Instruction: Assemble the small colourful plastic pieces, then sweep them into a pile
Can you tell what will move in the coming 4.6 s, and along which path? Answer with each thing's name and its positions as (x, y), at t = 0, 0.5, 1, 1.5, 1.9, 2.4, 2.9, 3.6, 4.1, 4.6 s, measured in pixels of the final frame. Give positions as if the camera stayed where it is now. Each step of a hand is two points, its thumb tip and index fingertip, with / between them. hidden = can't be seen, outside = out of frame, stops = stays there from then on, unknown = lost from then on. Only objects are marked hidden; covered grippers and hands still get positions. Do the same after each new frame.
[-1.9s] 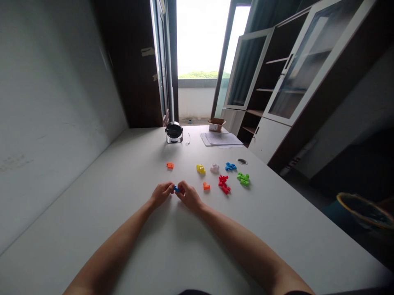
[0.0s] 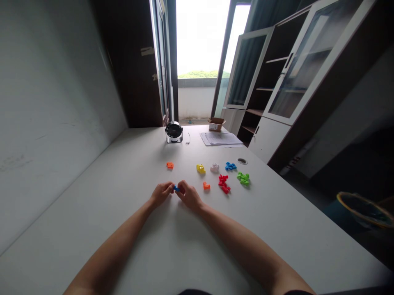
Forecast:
left hand: (174, 185)/(173, 192) (174, 185)/(174, 192) (175, 186)/(177, 187) (173, 189)/(178, 184) (175, 189)/(177, 184) (175, 185)/(176, 182) (175, 184)/(175, 184) (173, 185)/(174, 188) (174, 186)/(175, 182) (175, 186)/(176, 186)

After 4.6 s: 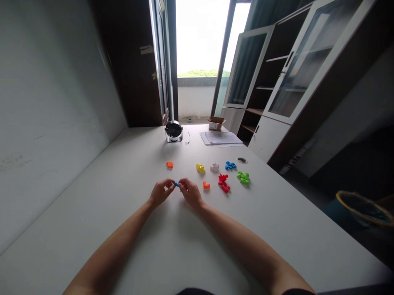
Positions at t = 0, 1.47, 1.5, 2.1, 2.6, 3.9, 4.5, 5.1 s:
small blue plastic piece: (177, 184) (178, 182) (179, 181) (178, 183) (193, 164) (225, 165) stops
small orange plastic piece: (169, 165) (169, 165) (169, 165) (169, 165) (169, 165) (169, 165) (167, 168) (177, 186)
small orange plastic piece: (171, 166) (171, 166) (171, 166) (171, 166) (171, 166) (171, 166) (169, 169) (180, 187)
left hand: (175, 186)/(176, 185) (174, 185)/(176, 185) (174, 185)/(176, 185) (173, 184)/(176, 185) (172, 185)/(175, 186) (168, 182)/(172, 183) (158, 176)/(162, 178) (166, 182)/(168, 184)
right hand: (180, 185)/(179, 184) (180, 184)/(179, 181) (180, 183)/(179, 181) (180, 184)/(179, 182) (195, 165)/(193, 162) (191, 163)/(188, 161) (171, 175)/(166, 169) (180, 188)/(177, 186)

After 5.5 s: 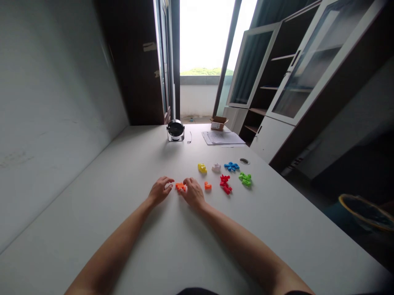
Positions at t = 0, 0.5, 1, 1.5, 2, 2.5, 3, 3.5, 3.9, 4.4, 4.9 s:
small orange plastic piece: (182, 188) (181, 187) (180, 185) (178, 185) (180, 185) (180, 185) (179, 184) (179, 184) (179, 184) (180, 185) (199, 179)
right hand: (181, 188)/(183, 185) (182, 188)/(182, 186) (181, 187)/(181, 186) (180, 188)/(177, 183) (180, 187)/(180, 184) (184, 183)/(182, 185) (183, 186)/(179, 182) (180, 188)/(179, 186) (180, 188)/(179, 185) (181, 188)/(179, 187) (199, 180)/(197, 179)

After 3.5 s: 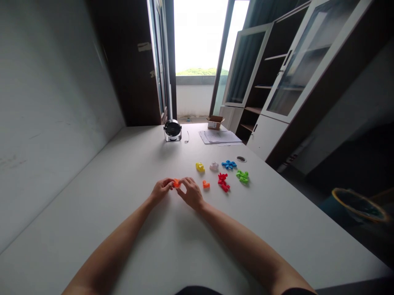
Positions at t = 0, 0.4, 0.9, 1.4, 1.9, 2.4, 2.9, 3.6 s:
small orange plastic piece: (177, 184) (177, 184) (179, 184) (197, 177) (201, 178) (201, 180) stops
right hand: (178, 188)/(178, 185) (179, 187)/(178, 185) (179, 187)/(178, 187) (198, 179)/(196, 178) (200, 181)/(199, 180) (206, 177)/(199, 176) (207, 177)/(200, 177) (208, 178)/(205, 178)

